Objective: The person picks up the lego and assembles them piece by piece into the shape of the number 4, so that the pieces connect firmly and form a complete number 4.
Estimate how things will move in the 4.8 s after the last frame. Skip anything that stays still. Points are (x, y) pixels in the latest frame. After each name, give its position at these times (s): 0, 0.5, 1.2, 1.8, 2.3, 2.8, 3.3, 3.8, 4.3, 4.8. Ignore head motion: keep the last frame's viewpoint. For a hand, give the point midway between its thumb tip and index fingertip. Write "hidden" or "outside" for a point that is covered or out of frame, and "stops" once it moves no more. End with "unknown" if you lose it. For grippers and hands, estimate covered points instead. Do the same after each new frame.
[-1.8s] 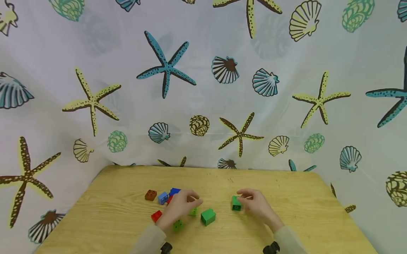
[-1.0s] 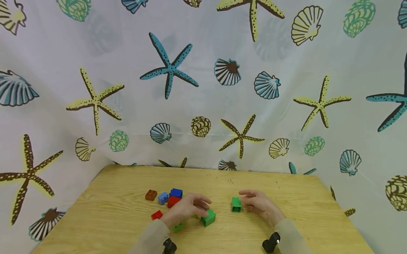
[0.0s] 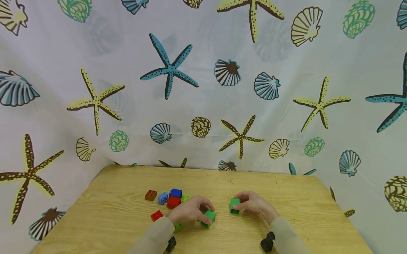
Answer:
green lego brick: (235, 206) (235, 207) (230, 207) (229, 207) (229, 208) (228, 210) (224, 210) (223, 212) stops
green lego brick: (209, 218) (208, 216) (213, 202) (214, 200) (215, 196) (217, 195) (219, 196) (222, 200) stops
left hand: (202, 207) (201, 206) (204, 189) (204, 189) (204, 187) (207, 186) (209, 189) (211, 192) (212, 195) (212, 196)
right hand: (220, 194) (220, 196) (215, 196) (215, 197) (214, 198) (213, 201) stops

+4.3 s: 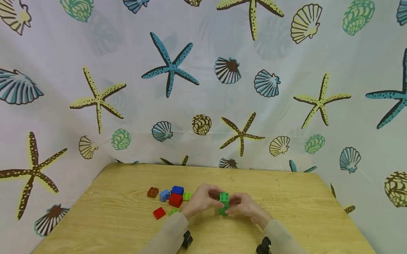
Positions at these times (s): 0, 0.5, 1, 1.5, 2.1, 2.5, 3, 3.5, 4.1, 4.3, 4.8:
left hand: (213, 192) (214, 193) (214, 192) (214, 192) (209, 188) (200, 188) (188, 184) (184, 188) (184, 193) (184, 194) (192, 197)
right hand: (212, 198) (212, 198) (212, 198) (213, 193) (213, 189) stops

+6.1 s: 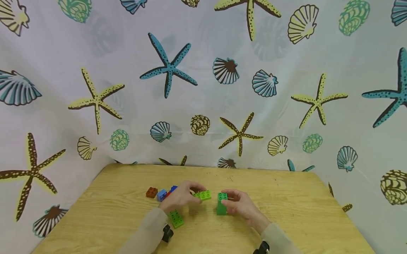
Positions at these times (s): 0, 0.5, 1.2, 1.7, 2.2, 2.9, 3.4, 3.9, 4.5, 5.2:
lime green flat lego plate: (203, 195) (206, 195) (213, 191) (217, 194) stops
left hand: (194, 189) (197, 189) (205, 185) (208, 187) (211, 187) (211, 188) (209, 185) (201, 183) (190, 187) (177, 198)

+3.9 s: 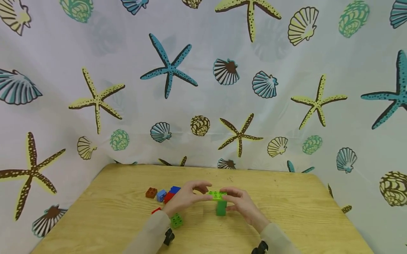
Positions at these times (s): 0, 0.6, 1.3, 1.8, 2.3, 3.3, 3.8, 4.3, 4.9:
lime green flat lego plate: (176, 221) (176, 221) (176, 221) (176, 221) (178, 219) (185, 215) (187, 208) (189, 198) (197, 190)
left hand: (201, 183) (190, 188) (177, 198) (172, 207) (174, 208) (179, 206) (182, 199) (186, 190) (193, 182)

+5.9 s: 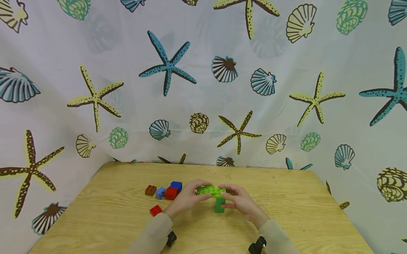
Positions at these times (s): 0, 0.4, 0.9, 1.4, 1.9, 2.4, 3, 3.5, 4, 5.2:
left hand: (201, 183) (202, 183) (202, 185) (204, 183) (204, 183) (202, 182) (191, 182) (180, 185) (166, 190) (154, 202)

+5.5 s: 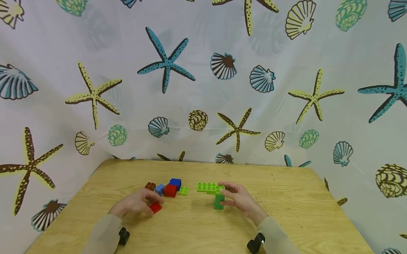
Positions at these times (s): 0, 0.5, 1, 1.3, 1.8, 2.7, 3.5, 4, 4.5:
small red lego brick: (156, 207) (155, 207) (158, 204) (162, 201) (173, 199) (190, 189) (198, 192) stops
left hand: (153, 200) (153, 201) (155, 198) (160, 194) (170, 192) (186, 182) (193, 182) (196, 182) (197, 183)

